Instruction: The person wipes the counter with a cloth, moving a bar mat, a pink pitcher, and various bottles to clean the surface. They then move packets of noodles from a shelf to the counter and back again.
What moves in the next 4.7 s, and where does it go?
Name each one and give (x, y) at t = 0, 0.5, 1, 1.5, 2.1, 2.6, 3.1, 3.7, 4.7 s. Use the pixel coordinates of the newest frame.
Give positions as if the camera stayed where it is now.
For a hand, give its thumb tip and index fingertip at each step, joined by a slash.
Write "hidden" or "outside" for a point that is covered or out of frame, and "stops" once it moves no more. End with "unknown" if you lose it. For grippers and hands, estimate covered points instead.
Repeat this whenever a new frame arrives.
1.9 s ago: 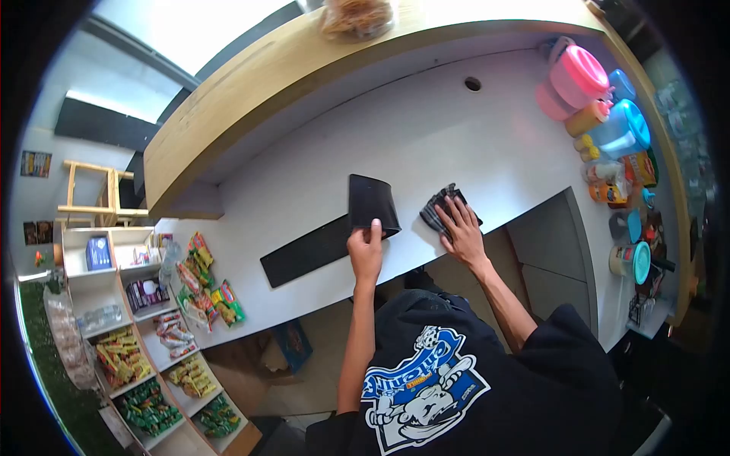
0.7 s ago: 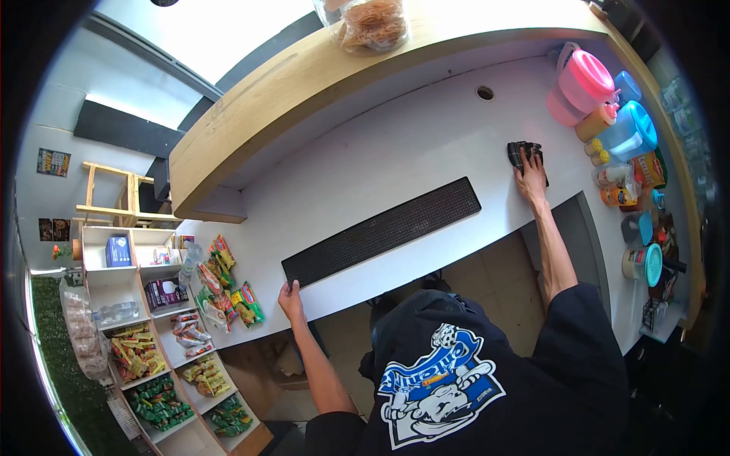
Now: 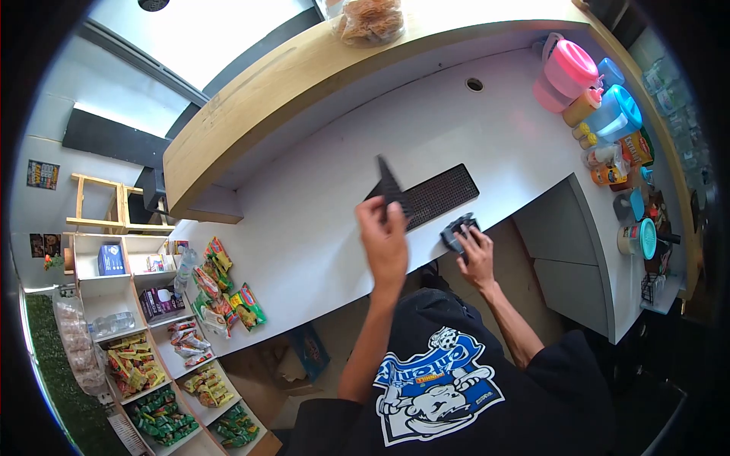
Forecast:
black rubber bar mat: (413, 205) (448, 195) (438, 202) (403, 199) (361, 233) stops
dark checkered cloth: (459, 233) (387, 257) (330, 273) (316, 238) (343, 290) (471, 185) (331, 241) (348, 245) (297, 262)
left hand: (393, 204)/(382, 200) (482, 186)/(470, 182) (453, 217)/(445, 210) (371, 236)/(370, 229) (287, 275)/(284, 271) (305, 297)/(288, 283) stops
right hand: (460, 257)/(458, 234) (392, 284)/(376, 257) (339, 293)/(321, 273) (316, 258)/(307, 233) (355, 307)/(339, 292) (468, 193)/(475, 178) (340, 260)/(329, 241) (359, 255)/(340, 248) (309, 268)/(295, 265)

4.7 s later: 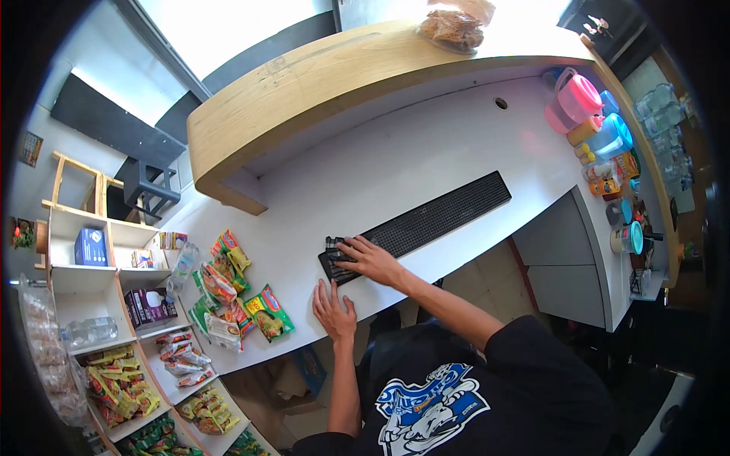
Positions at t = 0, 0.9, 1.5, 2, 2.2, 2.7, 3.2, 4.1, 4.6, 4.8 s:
dark checkered cloth: (341, 259) (451, 123) (293, 214) (275, 218) (288, 276) (259, 238) (315, 321) (518, 205) (453, 241) (467, 231)
left hand: (343, 298)/(332, 281) (343, 278)/(325, 270) (341, 278)/(322, 272) (342, 278)/(322, 274) (342, 279)/(323, 278) (362, 316)/(343, 309) (450, 393)/(443, 394) (397, 387)/(398, 384) (391, 375)/(389, 372) (388, 369)/(386, 366)
right hand: (355, 265)/(338, 262) (447, 140)/(449, 118) (315, 223)/(293, 220) (290, 234)/(274, 223) (305, 283)/(289, 280) (273, 247)/(257, 239) (337, 329)/(314, 324) (517, 219)/(518, 201) (450, 262)/(453, 240) (466, 251)/(470, 231)

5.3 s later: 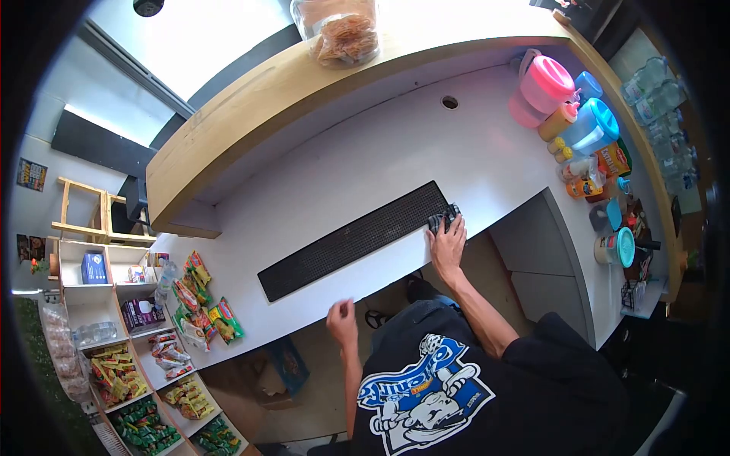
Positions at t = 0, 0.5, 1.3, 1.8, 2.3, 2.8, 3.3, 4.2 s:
dark checkered cloth: (444, 221) (444, 218) (435, 229) (436, 228) (331, 283) (263, 331) (379, 271) (433, 144)
left hand: (350, 300)/(346, 302) (365, 254)/(326, 271) (364, 255)/(315, 279) (315, 327)/(295, 329) (368, 389)/(373, 393) (312, 388)/(320, 385) (327, 374)/(331, 374) (297, 329)/(312, 320)
right hand: (428, 231)/(444, 216) (434, 235)/(444, 215) (430, 247)/(435, 228) (435, 250)/(433, 228) (335, 300)/(325, 285) (273, 347)/(259, 338) (383, 290)/(372, 274) (428, 160)/(432, 138)

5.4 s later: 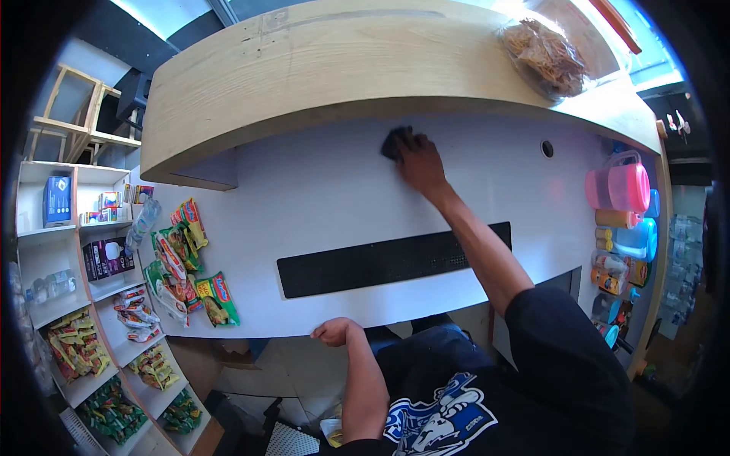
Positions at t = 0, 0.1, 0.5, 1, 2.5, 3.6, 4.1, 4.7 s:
dark checkered cloth: (397, 142) (395, 142) (389, 135) (317, 155) (414, 300) (458, 269) (467, 277) hidden
left hand: (310, 335)/(327, 327) (310, 335)/(327, 327) (311, 335)/(327, 326) (312, 334)/(328, 323) (314, 319)/(327, 310) (458, 276)/(457, 254) (482, 265)/(480, 245) (645, 171)/(648, 165)
right hand: (401, 163)/(397, 138) (399, 161)/(396, 136) (385, 156)/(382, 128) (318, 180)/(306, 155) (419, 315)/(415, 297) (476, 276)/(484, 255) (541, 282)/(540, 281) (601, 256)/(595, 254)

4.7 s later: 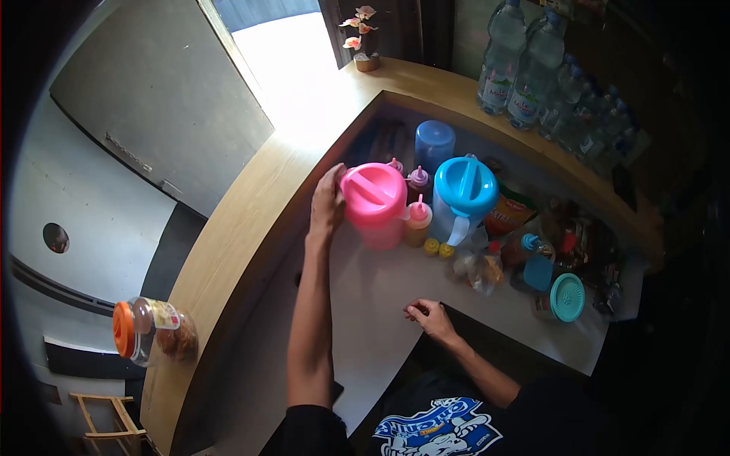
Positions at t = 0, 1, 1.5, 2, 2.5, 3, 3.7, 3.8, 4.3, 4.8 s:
pink lidded pitcher: (375, 203) (357, 235) (355, 241) (350, 264) (275, 377) (222, 444) (224, 440) (224, 440) (219, 431) (218, 425)
left hand: (341, 183)/(341, 166) (348, 267)/(338, 260) (361, 274)/(329, 232) (365, 300)/(305, 269) (285, 431)/(226, 412) outside outside/(203, 455) outside/(202, 454) (230, 455)/(200, 445) (231, 447)/(202, 440)
right hand: (409, 308)/(406, 310) (395, 291)/(400, 271) (376, 273)/(377, 212) (363, 305)/(345, 237) (294, 431)/(252, 373) outside/(201, 440) outside/(202, 435) outside/(202, 434) outside/(199, 423) (230, 453)/(199, 419)

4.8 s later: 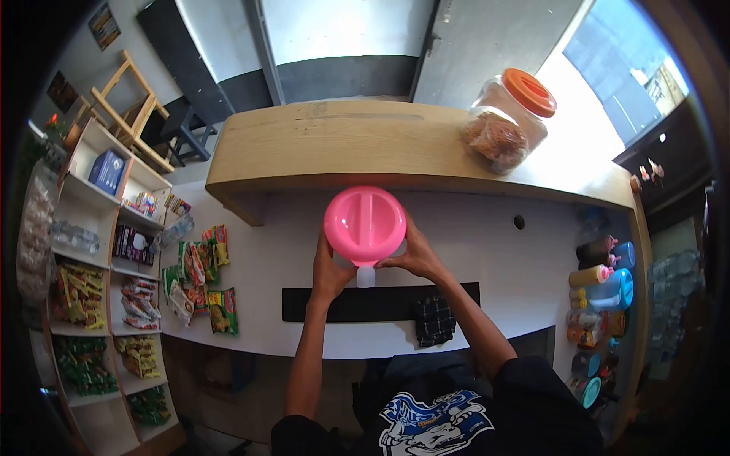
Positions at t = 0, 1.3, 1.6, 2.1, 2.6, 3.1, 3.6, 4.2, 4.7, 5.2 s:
yellow sauce squeeze bottle with pink cap: (590, 276) (590, 276) (591, 276) (584, 267) (531, 241) (451, 240) (433, 222) (425, 195) (435, 199) (444, 195)
left hand: (369, 264)/(331, 219) (577, 287)/(574, 279) (598, 281)/(597, 264) (593, 276)/(589, 256) (541, 256)/(524, 235) (461, 254)/(441, 233) (439, 232)/(424, 220) (430, 188)/(414, 183) (419, 193)/(402, 181) (494, 300)/(489, 300)
right hand: (375, 269)/(391, 203) (580, 291)/(592, 293) (590, 274)/(603, 282) (588, 272)/(597, 268) (532, 253)/(545, 231) (452, 253)/(462, 228) (435, 236)/(442, 211) (422, 200)/(424, 184) (426, 203)/(442, 179) (548, 308)/(550, 304)

